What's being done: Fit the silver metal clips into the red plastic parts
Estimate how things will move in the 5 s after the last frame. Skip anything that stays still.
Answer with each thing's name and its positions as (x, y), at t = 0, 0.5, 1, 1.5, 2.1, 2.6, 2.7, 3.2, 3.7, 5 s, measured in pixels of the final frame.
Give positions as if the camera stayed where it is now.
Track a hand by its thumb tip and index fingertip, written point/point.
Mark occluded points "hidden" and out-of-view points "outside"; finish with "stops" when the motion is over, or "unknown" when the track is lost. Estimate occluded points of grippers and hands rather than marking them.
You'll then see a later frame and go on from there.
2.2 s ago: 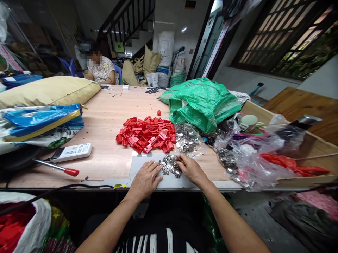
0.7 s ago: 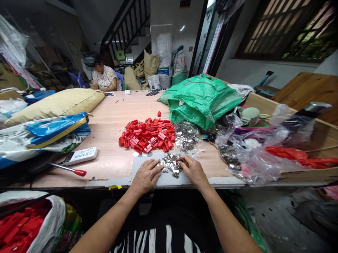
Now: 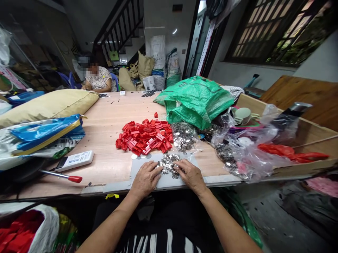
small bunch of silver metal clips: hidden hidden hidden (164, 167) (153, 166) stops
left hand: (159, 174)/(163, 167) (159, 174)/(162, 167) (159, 175)/(162, 167) (171, 188)/(174, 174) (166, 188)/(168, 174) (160, 189)/(162, 177) (161, 190)/(161, 178) (159, 191)/(162, 180) (146, 160)/(145, 148) (144, 162)/(144, 160)
right hand: (176, 167)/(172, 162) (175, 165)/(173, 164) (178, 164)/(175, 162) (177, 172)/(174, 167) (179, 169)/(175, 168) (180, 168)/(176, 166) (181, 169)/(177, 169) (183, 171)/(180, 169) (184, 168)/(183, 168) (185, 167)/(184, 167)

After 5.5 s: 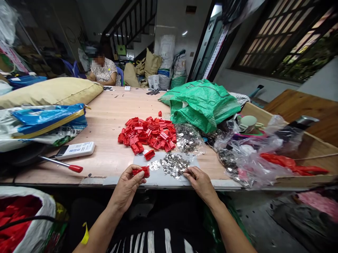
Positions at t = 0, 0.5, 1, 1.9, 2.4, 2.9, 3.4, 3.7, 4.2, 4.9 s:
red plastic housing: (142, 171) (143, 178) (144, 178) (149, 187) (151, 187) (155, 192) (152, 193) (155, 195) (152, 199) (139, 181)
small yellow-handled screwdriver: hidden hidden (196, 167) (180, 170) (169, 172) (168, 181) (166, 183) (168, 187) (164, 188) hidden
left hand: (143, 171)/(141, 170) (147, 182)/(138, 170) (148, 183)/(144, 167) (147, 178)/(157, 173) (148, 178)/(155, 170) (151, 180)/(159, 175) (158, 197)/(160, 186) (159, 199)/(162, 186) (154, 204)/(158, 192) (142, 185)/(138, 176)
right hand: (186, 173)/(185, 175) (187, 171)/(186, 172) (186, 165)/(187, 164) (157, 178)/(152, 181) (157, 175)/(159, 176) (158, 183)/(164, 184) (157, 186)/(162, 185) (159, 189)/(161, 189) (157, 195)/(157, 190) (154, 168)/(153, 169)

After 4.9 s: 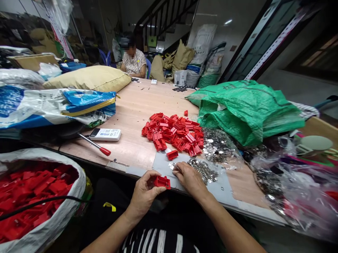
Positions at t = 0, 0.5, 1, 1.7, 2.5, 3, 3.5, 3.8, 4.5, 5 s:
red plastic housing: (162, 182) (160, 180) (164, 182) (163, 179) (158, 172) (158, 171) (159, 172) (157, 172) (162, 177) (145, 163)
small yellow-handled screwdriver: hidden hidden (179, 177) (183, 177) (168, 178) (167, 177) (163, 177) (170, 176) hidden hidden
left hand: (166, 187)/(161, 176) (165, 185)/(163, 174) (166, 187)/(169, 175) (165, 182)/(164, 168) (162, 176)/(165, 166) (162, 176)/(166, 166) (161, 176)/(165, 166) (162, 177)/(161, 169) (159, 170)/(162, 172) (146, 160)/(142, 161)
right hand: (175, 171)/(175, 171) (176, 170)/(175, 171) (167, 181)/(172, 178) (170, 178)/(174, 177) (171, 180)/(166, 177) (170, 179)/(164, 179) (168, 178)/(163, 179) (172, 178)/(166, 175) (170, 180)/(164, 171) (179, 164)/(175, 159)

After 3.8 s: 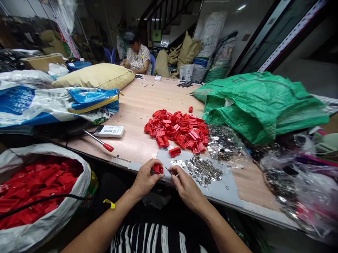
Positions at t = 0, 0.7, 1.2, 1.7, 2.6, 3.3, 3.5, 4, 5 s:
red plastic housing: (158, 169) (163, 173) (146, 160) (136, 152) stops
red plastic housing: (174, 152) (174, 152) (174, 152) (168, 155) (164, 178) (165, 174) (167, 175) (167, 176) (168, 183)
small yellow-handled screwdriver: (171, 173) hidden hidden hidden hidden (196, 163) (189, 175) (184, 177) (182, 180)
left hand: (163, 174)/(163, 165) (160, 166)/(163, 168) (147, 157)/(144, 158) (148, 160)/(144, 152) (166, 176)/(162, 169) (171, 178)/(164, 167) (173, 180)/(168, 169) (171, 182)/(169, 169) (173, 189)/(174, 177)
right hand: (173, 175)/(168, 172) (171, 177)/(165, 168) (181, 162)/(177, 157) (174, 161)/(169, 152) (190, 162)/(190, 162) (187, 165)/(186, 164) (178, 175)/(177, 175) (177, 179)/(176, 179) (172, 182)/(179, 183)

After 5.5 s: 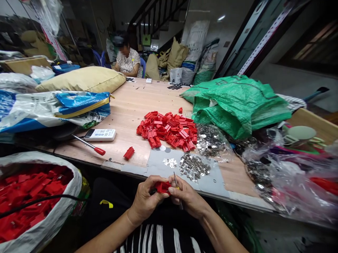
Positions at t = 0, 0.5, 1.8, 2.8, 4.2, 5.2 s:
red plastic housing: (163, 187) (153, 173) (155, 175) (154, 172) (155, 170) (156, 173)
small yellow-handled screwdriver: (177, 186) hidden (173, 171) hidden hidden hidden
left hand: (167, 193)/(167, 182) (155, 174)/(151, 166) (161, 178)/(157, 169) (159, 175)/(157, 166) (158, 174)/(161, 165) (153, 167)/(156, 168)
right hand: (171, 188)/(170, 184) (179, 164)/(177, 164) (163, 168)/(164, 173) (170, 170)/(165, 169) (164, 172)/(160, 173) (163, 175)/(157, 168)

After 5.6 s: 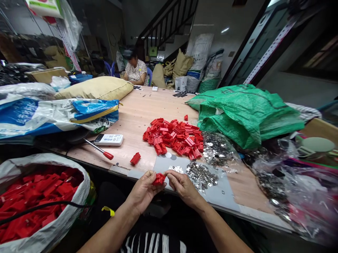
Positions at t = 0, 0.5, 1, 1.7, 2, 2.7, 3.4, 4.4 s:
red plastic housing: (159, 180) (139, 161) stops
red plastic housing: hidden hidden (161, 179) (164, 181) (163, 181) (166, 183) (168, 185) (169, 187)
left hand: (157, 172)/(156, 175) (144, 164)/(138, 156) (160, 171)/(162, 168) (168, 186)/(164, 175) (168, 186)/(164, 176) (170, 188)/(165, 177) (173, 191)/(168, 180) (174, 193)/(169, 180)
right hand: (167, 175)/(160, 176) (178, 159)/(176, 155) (164, 198)/(157, 193) (204, 192)/(202, 192) (201, 188)/(197, 186) (191, 180)/(191, 180) (194, 179)/(195, 179) (200, 182)/(197, 179)

